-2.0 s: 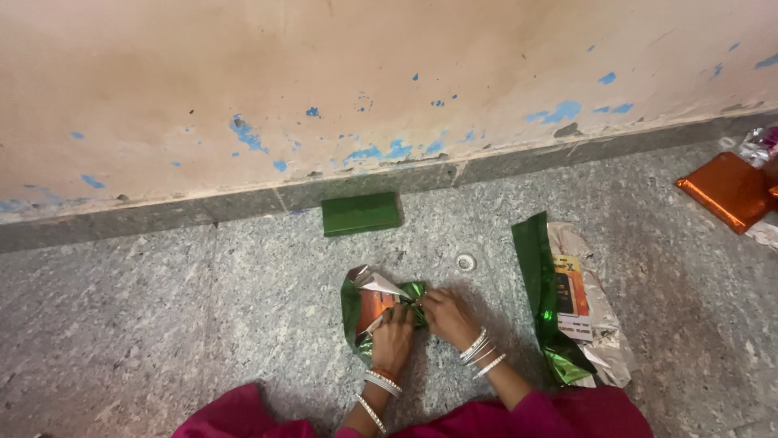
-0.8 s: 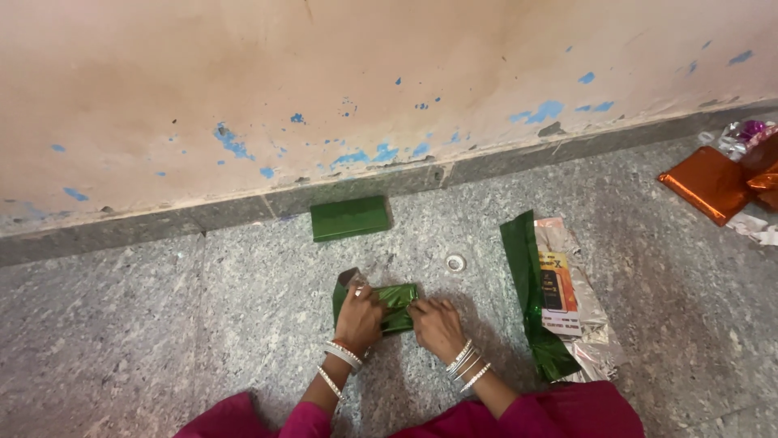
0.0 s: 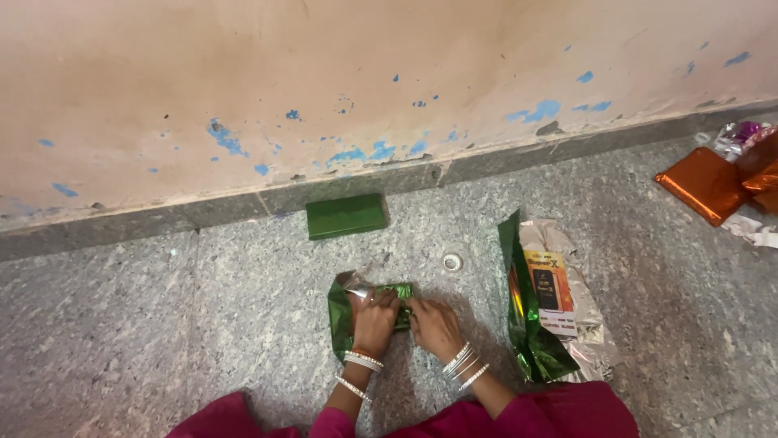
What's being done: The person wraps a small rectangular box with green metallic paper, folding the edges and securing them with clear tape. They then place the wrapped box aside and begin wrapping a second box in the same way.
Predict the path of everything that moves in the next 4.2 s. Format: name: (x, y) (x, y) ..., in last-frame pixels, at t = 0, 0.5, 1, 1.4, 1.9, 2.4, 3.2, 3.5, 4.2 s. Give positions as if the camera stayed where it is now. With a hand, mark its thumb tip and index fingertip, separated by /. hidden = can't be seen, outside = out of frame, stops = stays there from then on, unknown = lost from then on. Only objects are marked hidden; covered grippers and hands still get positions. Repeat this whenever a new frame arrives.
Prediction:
left hand: (392, 310)/(397, 300) (402, 314)/(402, 300) (399, 314)/(402, 305) (398, 314)/(398, 293) (401, 312)/(387, 297) (405, 308)/(402, 283) (398, 312)/(395, 284) (391, 310)/(390, 277) (403, 324)/(400, 294)
right hand: (415, 317)/(410, 302) (418, 319)/(421, 296) (447, 282)/(450, 275) (422, 310)/(422, 304) (420, 306)/(419, 299) (414, 317)/(411, 294) (408, 324)/(413, 285) (408, 326)/(415, 287) (407, 331)/(414, 284)

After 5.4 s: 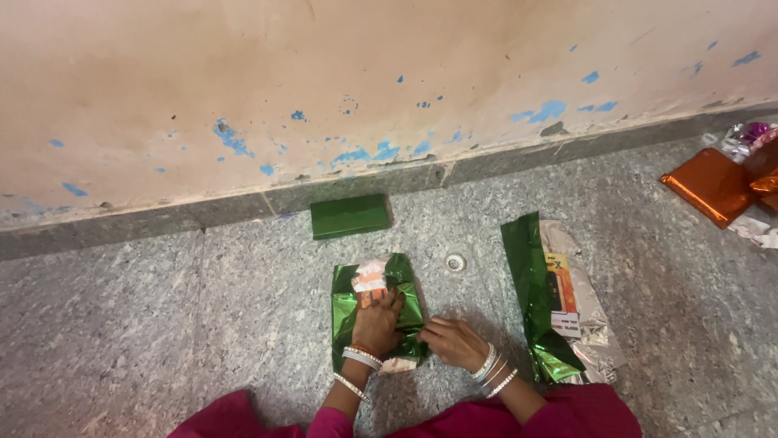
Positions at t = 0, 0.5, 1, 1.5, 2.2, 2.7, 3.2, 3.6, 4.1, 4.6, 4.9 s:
left hand: (401, 339)/(401, 294) (409, 335)/(398, 296) (409, 328)/(400, 296) (413, 328)/(402, 293) (411, 329)/(401, 294) (408, 328)/(401, 295) (401, 310)/(402, 297) (398, 309)/(404, 295) (395, 307)/(392, 300) (397, 305)/(395, 301) (399, 315)/(398, 302)
right hand: (432, 341)/(424, 338) (436, 342)/(422, 339) (437, 343)/(423, 341) (431, 340)/(421, 338) (427, 332)/(420, 324) (422, 325)/(418, 316) (420, 318)/(417, 308) (420, 319)/(420, 304) (421, 313)/(423, 310) (418, 311)/(414, 308) (417, 312)/(413, 306)

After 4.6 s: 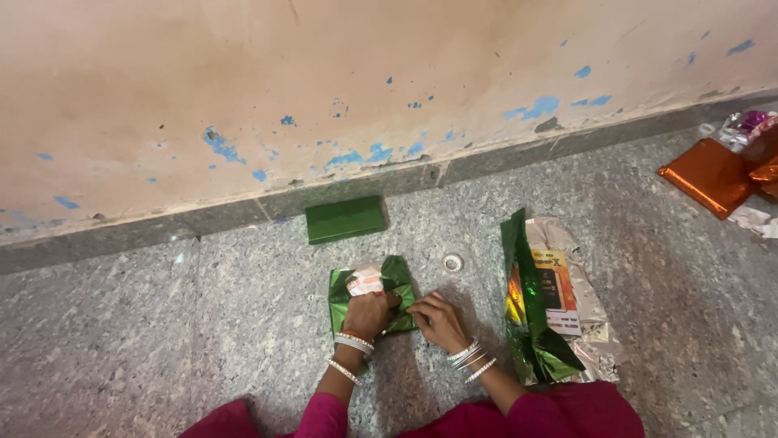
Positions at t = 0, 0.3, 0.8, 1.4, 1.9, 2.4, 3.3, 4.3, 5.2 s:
left hand: (393, 308)/(392, 303) (395, 317)/(394, 304) (385, 306)/(394, 298) (381, 319)/(400, 305) (380, 317)/(403, 307) (394, 324)/(400, 312) (387, 320)/(401, 311) (391, 325)/(398, 306) (393, 327)/(401, 308)
right hand: (415, 313)/(410, 310) (413, 313)/(410, 308) (415, 315)/(408, 309) (414, 312)/(411, 304) (399, 279)/(412, 273) (395, 279)/(405, 273) (391, 280)/(400, 273) (393, 285)/(390, 276) (402, 272)/(398, 269)

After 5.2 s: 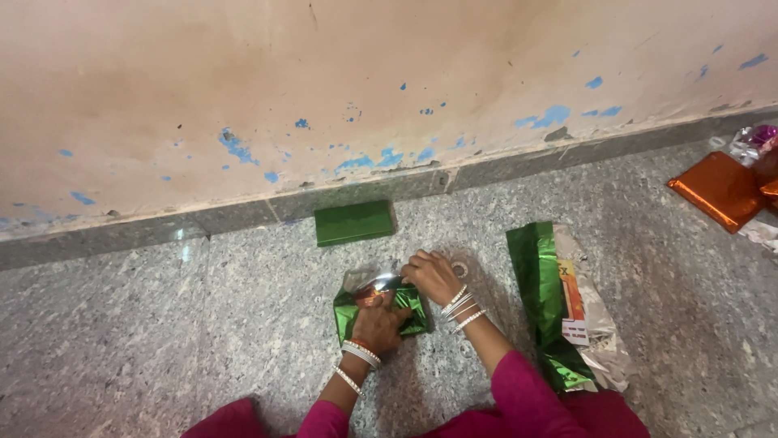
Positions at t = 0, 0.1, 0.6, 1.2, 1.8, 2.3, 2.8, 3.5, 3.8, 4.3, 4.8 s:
right hand: (411, 277)/(407, 274) (406, 286)/(408, 280) (410, 305)/(409, 293) (415, 309)/(411, 307) (418, 324)/(413, 302) (416, 321)/(413, 310) (419, 320)/(417, 315) (421, 320)/(417, 315) (416, 315)/(414, 311) (403, 251)/(402, 247) (406, 188)/(401, 193)

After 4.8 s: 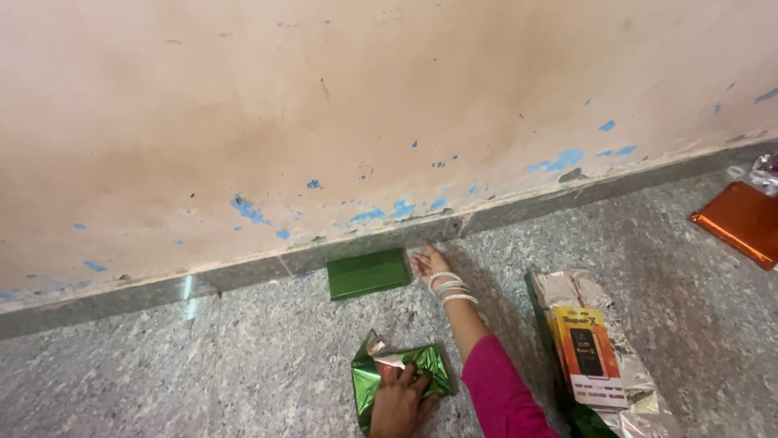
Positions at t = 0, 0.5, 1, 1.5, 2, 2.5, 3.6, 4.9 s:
strip of clear tape: hidden hidden (434, 247) (426, 344) (431, 370) (424, 373) hidden hidden
right hand: (425, 240)/(420, 244) (419, 236)/(419, 241) (438, 238)/(436, 237) (425, 338)/(428, 331) (438, 379)/(428, 367) (442, 377)/(428, 368) (437, 381)/(440, 372) (441, 378)/(432, 341)

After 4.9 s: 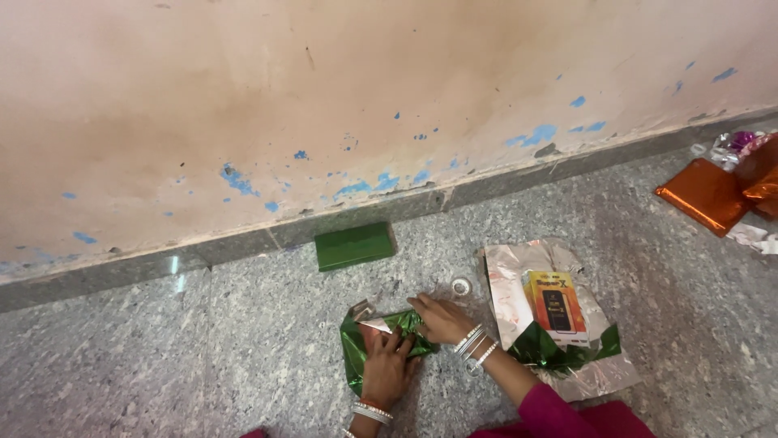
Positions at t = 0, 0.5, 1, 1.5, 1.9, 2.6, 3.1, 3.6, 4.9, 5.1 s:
small box in green metallic wrapping paper: (387, 338) (388, 340) (384, 340) (390, 348) (386, 352) (389, 357) (390, 354) (390, 355) (390, 336) (392, 333)
left hand: (418, 358)/(412, 335) (418, 357)/(399, 323) (356, 343)/(345, 318) (362, 322)/(353, 289) (380, 337)/(376, 330) (382, 341)/(383, 319) (385, 342)/(388, 318) (397, 345)/(388, 320) (366, 337)/(364, 324) (373, 343)/(369, 330)
right hand: (422, 330)/(413, 298) (419, 358)/(407, 304) (404, 373)/(419, 321) (387, 402)/(417, 347) (392, 417)/(407, 363) (417, 321)/(429, 300) (419, 301)/(410, 294) (413, 297)/(406, 291) (434, 354)/(410, 303) (440, 347)/(411, 298)

